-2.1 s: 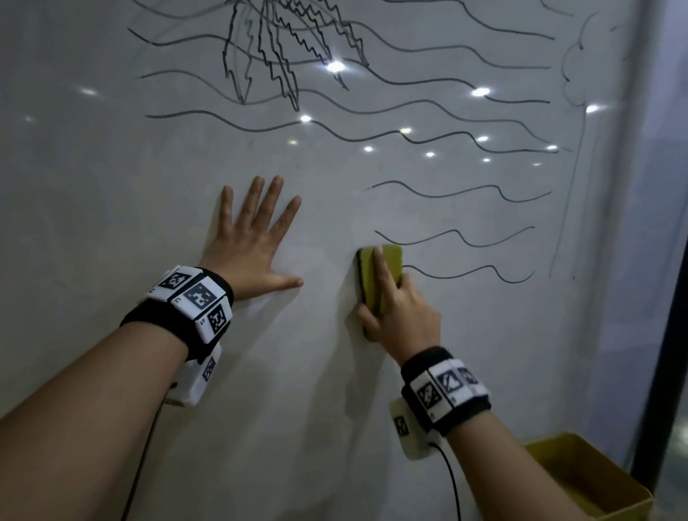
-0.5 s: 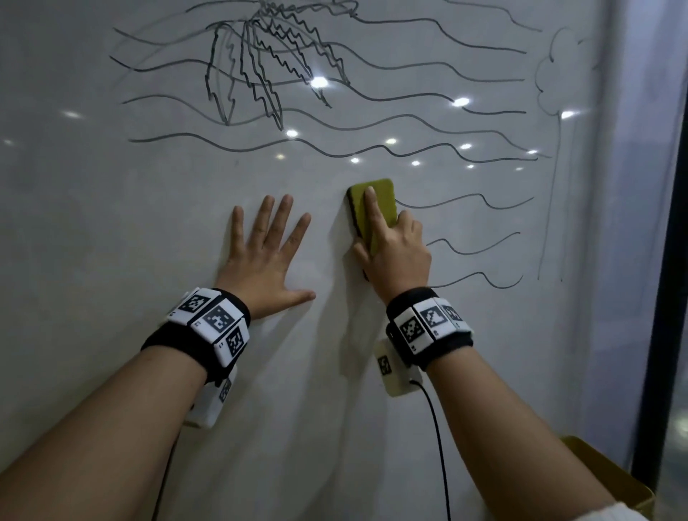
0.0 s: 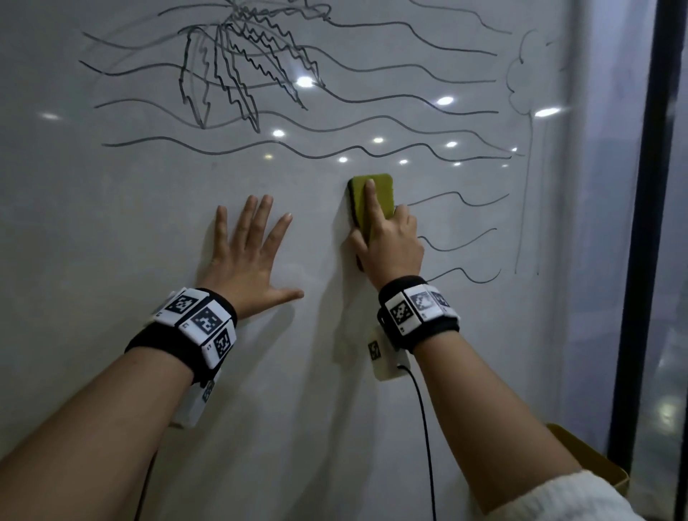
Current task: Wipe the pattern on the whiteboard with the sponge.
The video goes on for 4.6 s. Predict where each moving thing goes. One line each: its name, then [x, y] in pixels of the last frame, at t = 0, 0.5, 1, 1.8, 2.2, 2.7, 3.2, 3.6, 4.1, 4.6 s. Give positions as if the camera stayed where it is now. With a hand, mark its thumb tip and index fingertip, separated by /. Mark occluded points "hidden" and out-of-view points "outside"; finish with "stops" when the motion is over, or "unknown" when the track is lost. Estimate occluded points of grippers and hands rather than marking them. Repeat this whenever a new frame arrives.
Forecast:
yellow sponge eraser: [372, 216] [389, 221] [412, 228] [422, 244] [400, 278] [416, 271] [383, 292] [383, 314] [409, 312] [428, 304]
left hand: [302, 293]/[288, 208] [343, 286]/[331, 205] stops
right hand: [355, 226]/[375, 179] [373, 232]/[392, 187] [394, 237]/[419, 194] [405, 253]/[425, 209] [381, 294]/[398, 247] [401, 274]/[429, 237] [364, 299]/[389, 256] [364, 320]/[390, 276] [394, 312]/[425, 277] [416, 295]/[453, 272]

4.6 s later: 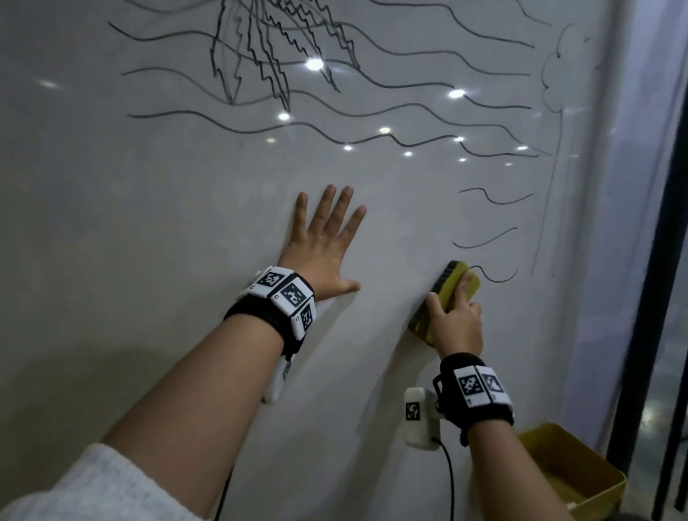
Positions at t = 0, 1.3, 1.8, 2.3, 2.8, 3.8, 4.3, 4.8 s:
yellow sponge eraser: [444, 301] [479, 298] [482, 308] [495, 294] [513, 285] [498, 259] [459, 269] [470, 274]
left hand: [364, 281]/[360, 198] [397, 271]/[381, 195] [396, 277]/[381, 196] stops
right hand: [433, 291]/[472, 270] [470, 289]/[501, 267] [472, 301]/[501, 277] [483, 289]/[510, 262] [501, 281]/[538, 259] [485, 254]/[516, 229] [442, 276]/[465, 233] [452, 279]/[479, 241]

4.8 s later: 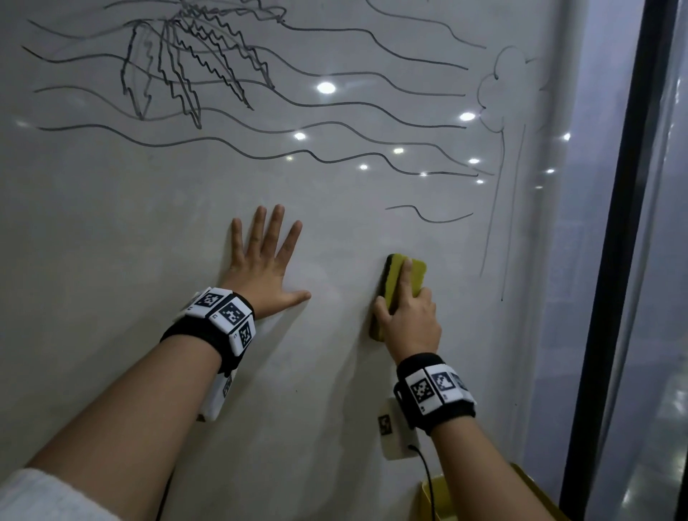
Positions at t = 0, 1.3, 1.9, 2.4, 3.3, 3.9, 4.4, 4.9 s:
yellow sponge eraser: [399, 293] [441, 248] [456, 239] [431, 244] [402, 224] [472, 213] [476, 198] [482, 189]
right hand: [380, 297]/[410, 259] [428, 248]/[457, 216] [441, 238]/[470, 205] [414, 249]/[436, 209] [386, 231]/[404, 187] [457, 210]/[487, 180] [463, 194]/[494, 166] [468, 184]/[500, 156]

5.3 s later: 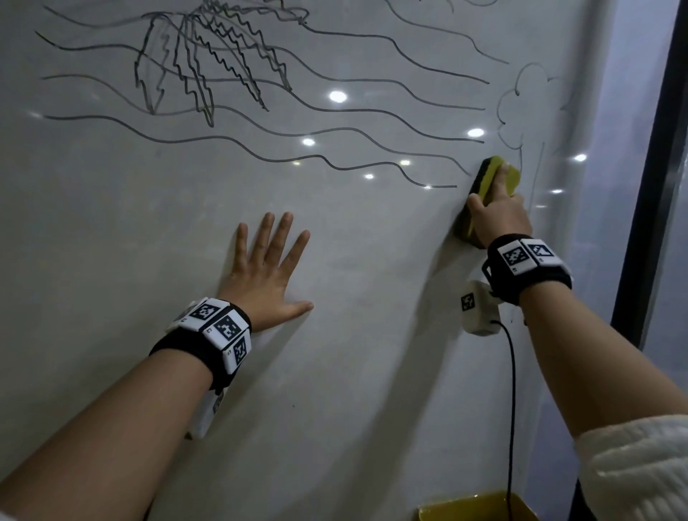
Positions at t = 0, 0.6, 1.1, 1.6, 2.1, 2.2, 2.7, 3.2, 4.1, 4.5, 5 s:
yellow sponge eraser: [488, 197] [455, 206] [450, 212] [438, 207] [423, 193] [441, 185] [426, 183] [377, 182] [364, 162] [350, 160] [333, 163]
left hand: [316, 301]/[300, 223] [301, 288]/[303, 210] [317, 270]/[305, 187] [321, 270]/[308, 189] [318, 268]/[308, 189] [318, 270]/[308, 189] [318, 270]/[307, 190] [267, 262]/[224, 180] [258, 269]/[213, 182] [252, 266]/[214, 181] [252, 266]/[215, 182]
right hand: [473, 195]/[508, 164] [437, 205]/[473, 173] [432, 211]/[468, 178] [420, 210]/[452, 172] [404, 198]/[429, 154] [422, 187]/[453, 149] [406, 184]/[438, 146] [356, 189]/[380, 140] [342, 168]/[368, 118] [327, 162]/[358, 118] [311, 173]/[330, 118]

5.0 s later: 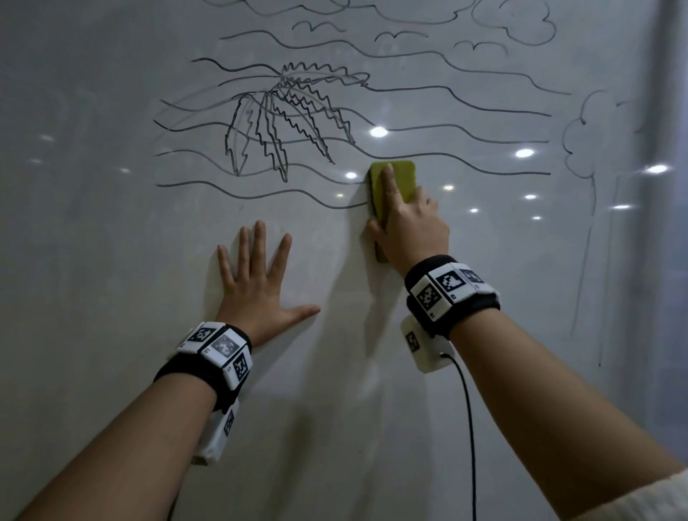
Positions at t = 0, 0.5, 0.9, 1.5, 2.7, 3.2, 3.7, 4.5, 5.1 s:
yellow sponge eraser: [393, 205] [380, 209] [340, 216] [327, 208] [275, 193] [248, 188] [218, 181] [176, 152] [161, 168]
left hand: [319, 308]/[286, 229] [266, 284]/[234, 211] [231, 297]/[200, 216] [235, 300]/[199, 218] [210, 297]/[176, 212] [195, 299]/[142, 216] stops
right hand: [372, 216]/[391, 164] [356, 214]/[386, 169] [315, 216]/[351, 177] [305, 211]/[339, 169] [257, 211]/[266, 154] [229, 208]/[234, 148] [212, 210]/[196, 159] [179, 179]/[160, 125] [157, 193]/[148, 139]

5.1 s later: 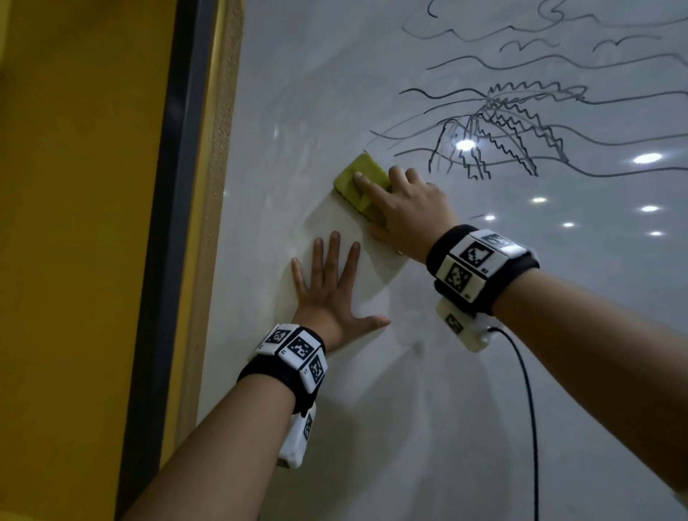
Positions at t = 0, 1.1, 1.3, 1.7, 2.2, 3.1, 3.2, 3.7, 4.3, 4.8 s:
yellow sponge eraser: [372, 196] [394, 156] [399, 134] [413, 191] [426, 190] [422, 110] [408, 121] [435, 92] [429, 94] [469, 84]
left hand: [392, 318]/[352, 239] [390, 319]/[353, 241] [389, 318]/[351, 240] [400, 288]/[368, 211] [396, 280]/[367, 200] [396, 280]/[367, 202] [396, 280]/[367, 202] [398, 281]/[367, 203] [399, 278]/[366, 201] [403, 237]/[380, 157]
right hand: [367, 219]/[362, 169] [378, 177]/[386, 119] [384, 157]/[396, 97] [399, 211]/[410, 154] [411, 212]/[425, 154] [401, 130]/[423, 71] [391, 141]/[406, 82] [422, 107]/[433, 54] [418, 113]/[425, 61] [445, 98]/[468, 44]

